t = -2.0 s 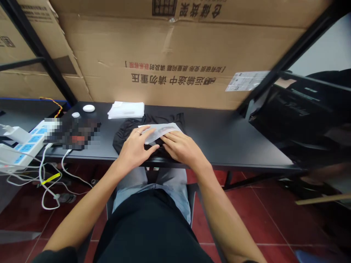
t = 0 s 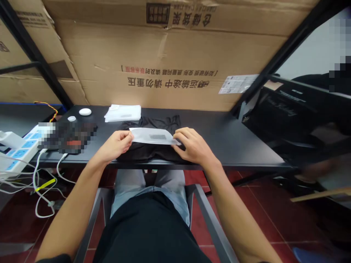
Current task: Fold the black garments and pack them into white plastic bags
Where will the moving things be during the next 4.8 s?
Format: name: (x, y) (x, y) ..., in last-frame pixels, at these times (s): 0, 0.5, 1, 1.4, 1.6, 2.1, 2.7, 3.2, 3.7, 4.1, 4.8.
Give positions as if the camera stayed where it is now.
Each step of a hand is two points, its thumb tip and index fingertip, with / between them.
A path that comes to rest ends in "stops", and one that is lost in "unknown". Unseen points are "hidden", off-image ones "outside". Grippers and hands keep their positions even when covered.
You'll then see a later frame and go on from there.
white plastic bag: (154, 137) (180, 104) (198, 113) stops
black garment: (151, 148) (151, 148) (151, 148) (151, 148) (155, 139) (156, 138) (158, 143) (158, 142) (159, 135) (155, 133) (153, 133)
left hand: (138, 136)/(128, 143) (147, 129)/(144, 137) (147, 137)/(145, 141) (142, 121)/(143, 119) (146, 117)/(144, 116) (142, 117)/(147, 114) (142, 136)/(147, 137) (129, 161)/(132, 153) (128, 132)/(125, 133) (131, 124)/(123, 122) (114, 138)/(119, 136)
right hand: (172, 143)/(170, 139) (194, 111)/(188, 102) (195, 121)/(192, 116) (184, 113)/(183, 111) (173, 116)/(173, 114) (179, 117)/(179, 117) (181, 139)/(182, 140) (184, 163)/(180, 156) (187, 130)/(188, 134) (176, 129)/(182, 127) (139, 149)/(136, 136)

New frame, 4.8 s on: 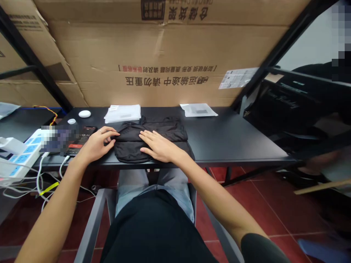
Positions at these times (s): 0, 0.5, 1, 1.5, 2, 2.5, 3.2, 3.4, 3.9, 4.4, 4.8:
black garment: (154, 133) (155, 132) (162, 134) (157, 133) (155, 133) (173, 133) (168, 134) (171, 134) (173, 133) (176, 133) (196, 121)
white plastic bag: (123, 113) (123, 113) (123, 113) (123, 113) (123, 113) (123, 113) (123, 113) (123, 113) (123, 113) (127, 112) (155, 128)
left hand: (115, 140)/(119, 137) (132, 120)/(139, 119) (158, 132)/(162, 125) (145, 138)/(140, 135) (143, 128)/(143, 127) (167, 133)/(169, 132) (163, 133)/(156, 135) (164, 125)/(161, 127) (144, 116)/(142, 119) (121, 115)/(122, 115) (148, 134)/(149, 132)
right hand: (140, 149)/(136, 136) (146, 148)/(142, 135) (166, 137)/(159, 133) (167, 140)/(161, 136) (156, 147)/(149, 140) (178, 138)/(171, 128) (176, 143)/(171, 138) (174, 144)/(170, 135) (182, 140)/(171, 123) (185, 139)/(173, 125) (192, 121)/(196, 114)

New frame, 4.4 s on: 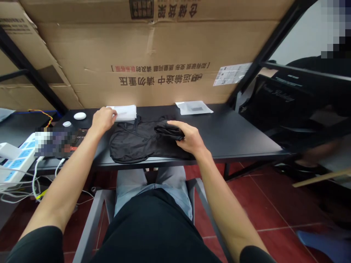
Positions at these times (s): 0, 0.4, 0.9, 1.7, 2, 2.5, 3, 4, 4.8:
black garment: (169, 131) (187, 118) (151, 142) (152, 140) (152, 139) hidden hidden hidden hidden
white plastic bag: (122, 113) (148, 127) (154, 129) (155, 128) (153, 132) (154, 132) (144, 132) hidden (192, 104)
left hand: (116, 116)/(117, 116) (143, 133)/(144, 131) (141, 136)/(148, 130) (148, 133)/(149, 135) (141, 136)/(135, 144) (141, 139)/(132, 147) (130, 138)/(123, 143) (136, 137)/(139, 129) (136, 140)/(138, 133)
right hand: (179, 137)/(167, 123) (184, 119)/(189, 111) (161, 146)/(146, 139) unknown

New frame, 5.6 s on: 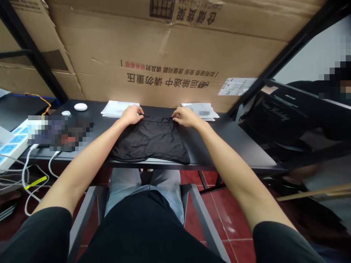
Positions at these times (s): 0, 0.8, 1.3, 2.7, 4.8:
black garment: (152, 139) (157, 140) (154, 141) (152, 133) (151, 132)
left hand: (143, 116)/(144, 115) (132, 151)/(136, 142) (120, 156)/(123, 156) (104, 120)/(99, 114) unknown
right hand: (175, 118)/(173, 118) (179, 151)/(175, 145) (184, 160)/(178, 156) (177, 129)/(182, 127) (184, 131)/(187, 129)

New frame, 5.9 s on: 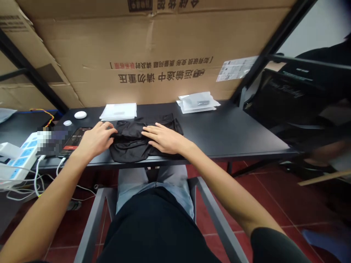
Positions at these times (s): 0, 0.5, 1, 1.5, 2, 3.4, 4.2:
black garment: (147, 131) (155, 129) (150, 132) (161, 130) (161, 130) (179, 124) (149, 145)
white plastic bag: (119, 111) (119, 111) (119, 111) (119, 111) (119, 111) (131, 111) (157, 131)
left hand: (114, 136)/(118, 134) (144, 124)/(154, 118) (141, 138)/(140, 133) (155, 131)/(159, 123) (159, 129)/(151, 132) (122, 113)/(122, 111) (142, 142)/(147, 140)
right hand: (151, 142)/(141, 134) (157, 134)/(151, 131) (158, 139)/(151, 136) (164, 134)/(160, 128) (165, 139)/(158, 133) (182, 131)/(175, 117) (155, 147)/(142, 143)

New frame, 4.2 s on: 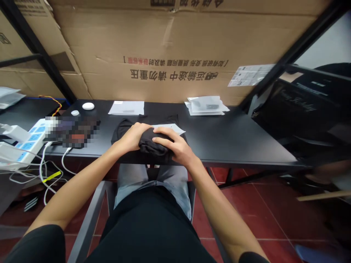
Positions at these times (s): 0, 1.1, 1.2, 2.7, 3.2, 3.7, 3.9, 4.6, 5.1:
black garment: (155, 142) (162, 135) (161, 136) hidden hidden hidden hidden hidden hidden
white plastic bag: (165, 129) (163, 127) (164, 128) (161, 130) (187, 98) (207, 102) (207, 103) (208, 100) (208, 100)
black garment: (144, 143) (144, 143) (144, 143) (144, 143) (144, 143) (144, 143) (144, 143) (155, 139) (155, 135)
left hand: (148, 139)/(153, 137) (154, 132)/(157, 131) (154, 135)/(155, 131) (144, 128)/(137, 133) (152, 133)/(152, 130) (150, 140)/(152, 130) (150, 139)/(152, 130) (144, 115)/(145, 113) (142, 115)/(143, 115)
right hand: (161, 145)/(150, 140) (172, 134)/(169, 135) (169, 136)/(167, 132) (179, 140)/(175, 134) (197, 103)/(191, 91) (202, 110)/(196, 105) (201, 109)/(197, 106) (172, 117)/(173, 116) (181, 114)/(178, 113)

